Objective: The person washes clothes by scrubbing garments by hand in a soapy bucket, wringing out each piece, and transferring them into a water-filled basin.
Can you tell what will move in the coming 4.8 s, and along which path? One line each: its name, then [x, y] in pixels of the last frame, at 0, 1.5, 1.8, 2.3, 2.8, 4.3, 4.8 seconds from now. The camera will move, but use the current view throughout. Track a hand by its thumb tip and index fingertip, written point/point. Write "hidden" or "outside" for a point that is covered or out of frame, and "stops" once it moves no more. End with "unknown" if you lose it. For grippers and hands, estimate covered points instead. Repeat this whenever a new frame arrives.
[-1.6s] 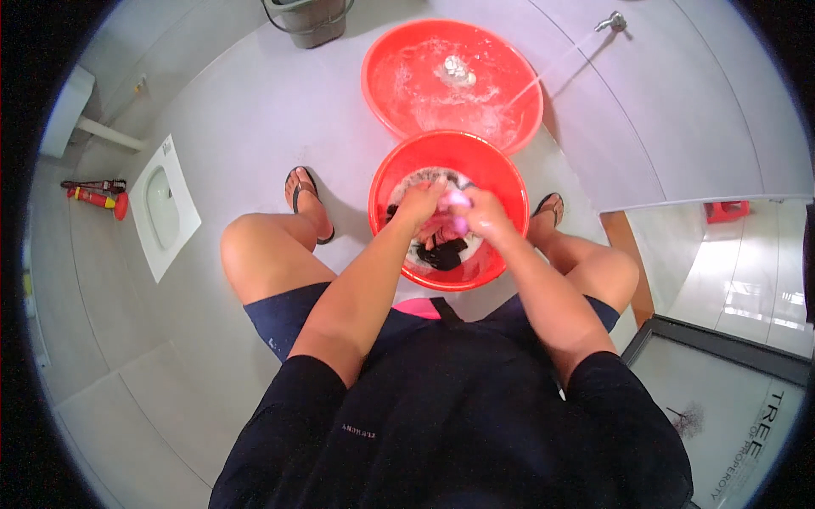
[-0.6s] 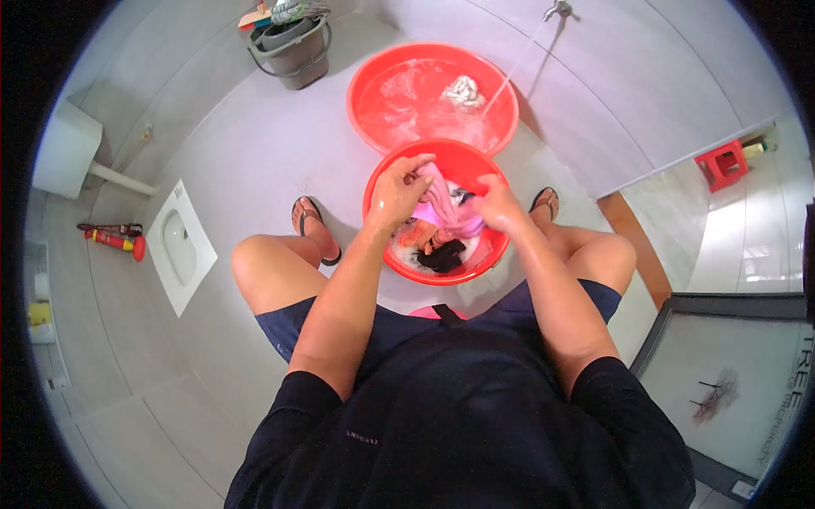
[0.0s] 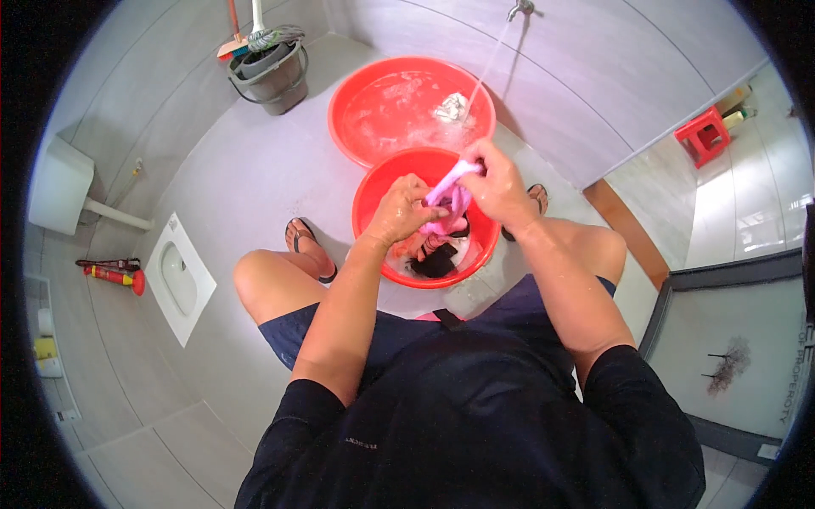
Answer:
pink garment: [448, 193] hidden hidden [422, 161] [421, 145] [423, 128] [423, 143]
left hand: [437, 214]/[436, 197] [410, 251]/[407, 260] [403, 242]/[401, 252] [382, 139]/[386, 157] [396, 120]/[405, 122] [401, 107]/[413, 120] [417, 100]/[429, 116]
right hand: [463, 174]/[468, 167] [434, 245]/[440, 249] [427, 244]/[434, 246] [452, 146]/[446, 140] [427, 123]/[426, 120] [439, 86]/[440, 103] [421, 85]/[419, 105]

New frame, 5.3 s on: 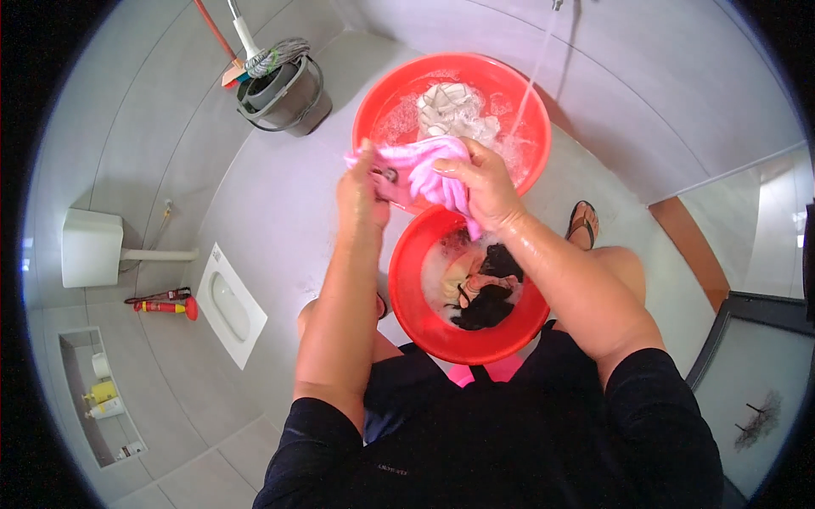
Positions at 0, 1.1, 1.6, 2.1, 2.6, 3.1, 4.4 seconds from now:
pink garment: [420, 172] [425, 174] [454, 194] [452, 193] [437, 184] [416, 208] [449, 224]
left hand: [360, 142]/[374, 151] [348, 145]/[369, 144] [420, 151]/[448, 163] [452, 184]/[445, 177] [396, 152]/[417, 156] [420, 165]/[435, 167] [419, 173]/[449, 174]
right hand: [427, 171]/[426, 168] [447, 190]/[446, 172] [439, 150]/[452, 150] [438, 168]/[440, 170] [451, 176]/[439, 160] [417, 178]/[425, 175] [424, 171]/[429, 176]

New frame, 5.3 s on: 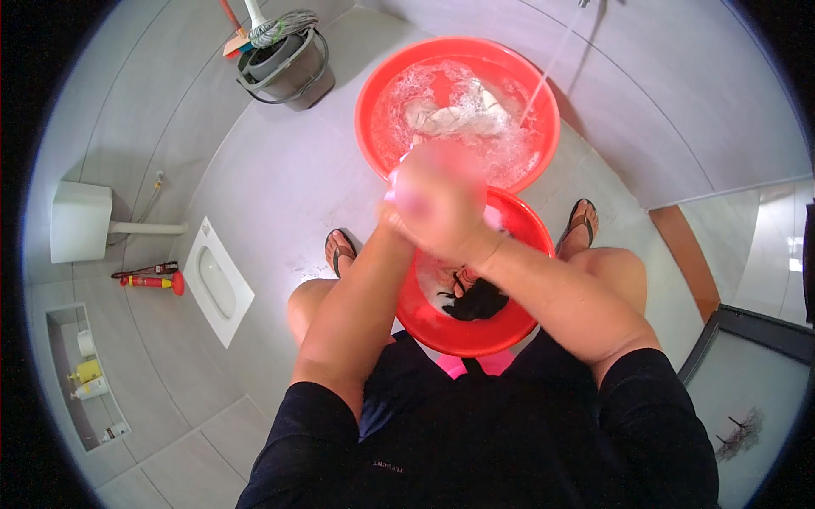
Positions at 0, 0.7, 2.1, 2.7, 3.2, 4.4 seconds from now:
pink garment: [414, 201] [458, 191] hidden [455, 128] stops
left hand: [415, 148]/[430, 154] [453, 140]/[467, 155] [459, 178]/[462, 202] [410, 109]/[405, 109] [395, 117]/[402, 117] [499, 203]/[499, 207]
right hand: [403, 191]/[409, 179] [467, 122]/[450, 136] [438, 244]/[438, 230] [451, 253]/[442, 229] [467, 269]/[471, 256] [486, 295]/[498, 262]

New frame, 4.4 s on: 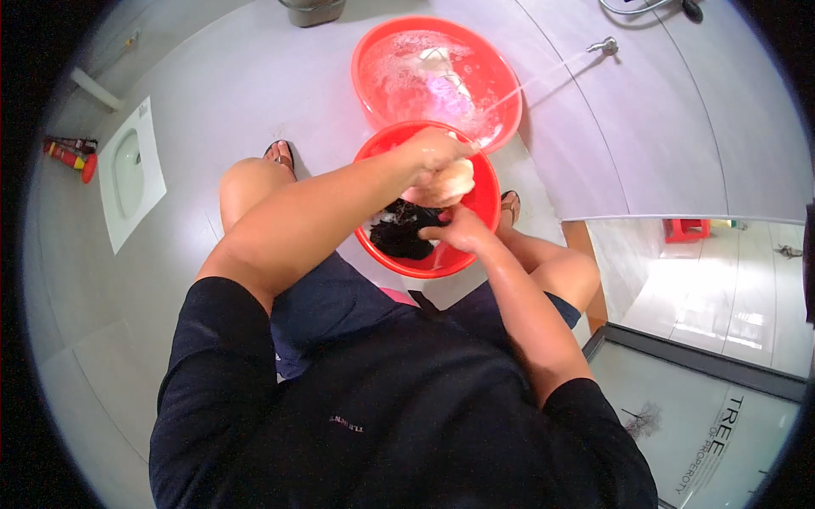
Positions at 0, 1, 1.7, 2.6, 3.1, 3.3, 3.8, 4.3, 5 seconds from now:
cream garment: [442, 183] [436, 207] [431, 195] [490, 132] [618, 162] [528, 99] [391, 213] [389, 238] [388, 233]
left hand: [473, 144]/[467, 150] [458, 194]/[472, 171] [455, 185]/[451, 177] outside/[407, 2] unknown
right hand: [427, 227]/[440, 205] [462, 181]/[461, 178] [448, 162]/[461, 151] [557, 123]/[563, 104] [719, 65]/[713, 70] [548, 89]/[537, 82] [397, 201]/[414, 190] [396, 205]/[403, 204] [404, 227]/[411, 215]

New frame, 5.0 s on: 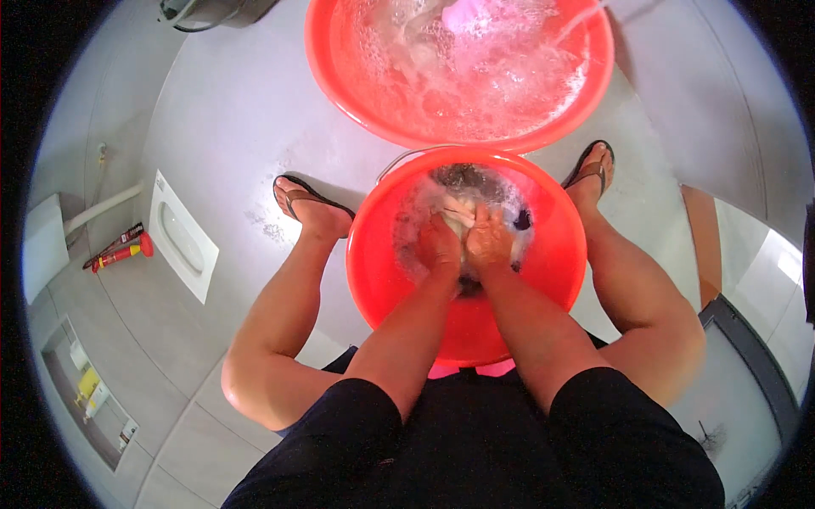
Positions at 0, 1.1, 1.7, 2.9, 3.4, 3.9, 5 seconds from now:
cream garment: [458, 223] [443, 242] [488, 208] [503, 244] [474, 247] [429, 312] [459, 236]
left hand: [446, 217]/[435, 221] [335, 198]/[393, 177] [472, 180]/[487, 183] [472, 188]/[496, 192] [429, 194]/[510, 240] [407, 212]/[481, 229] [451, 209]/[471, 198]
right hand: [471, 226]/[479, 204] [530, 215]/[497, 206] [473, 204]/[482, 200] [473, 202]/[489, 213] [465, 237]/[457, 211] [385, 332]/[394, 321] [467, 258]/[492, 217]

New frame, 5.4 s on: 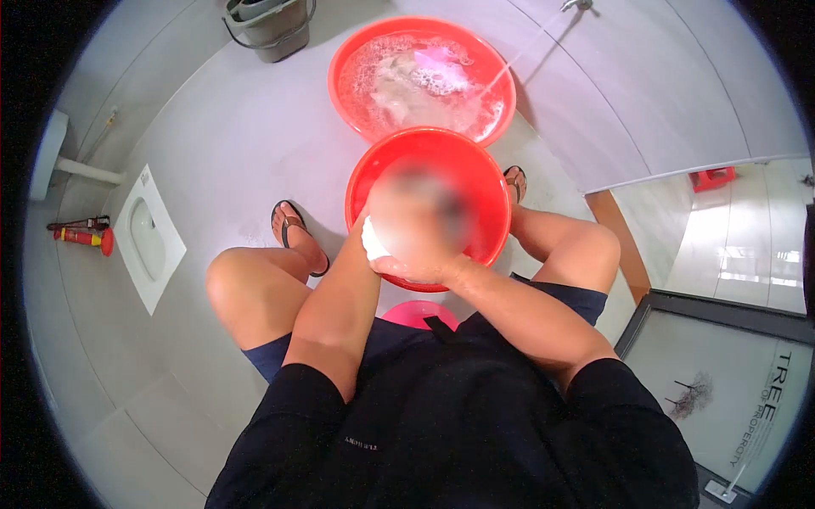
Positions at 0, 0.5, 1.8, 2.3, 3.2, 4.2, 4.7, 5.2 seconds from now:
cream garment: [392, 232] [433, 199] [409, 200] [436, 213] [419, 213] [406, 218] [402, 196] [463, 177]
left hand: [405, 170]/[434, 188] [415, 176]/[430, 173] [407, 190]/[415, 186] [420, 191]/[420, 190] [396, 178]/[412, 181] [421, 203]/[408, 185] [406, 208]/[397, 161] [466, 164]/[449, 140]
right hand: [384, 248]/[385, 221] [425, 177]/[434, 174] [397, 200]/[411, 205] [451, 169]/[440, 176] [403, 197]/[411, 197] [400, 244]/[399, 242] [404, 199]/[408, 197] [462, 134]/[453, 136]

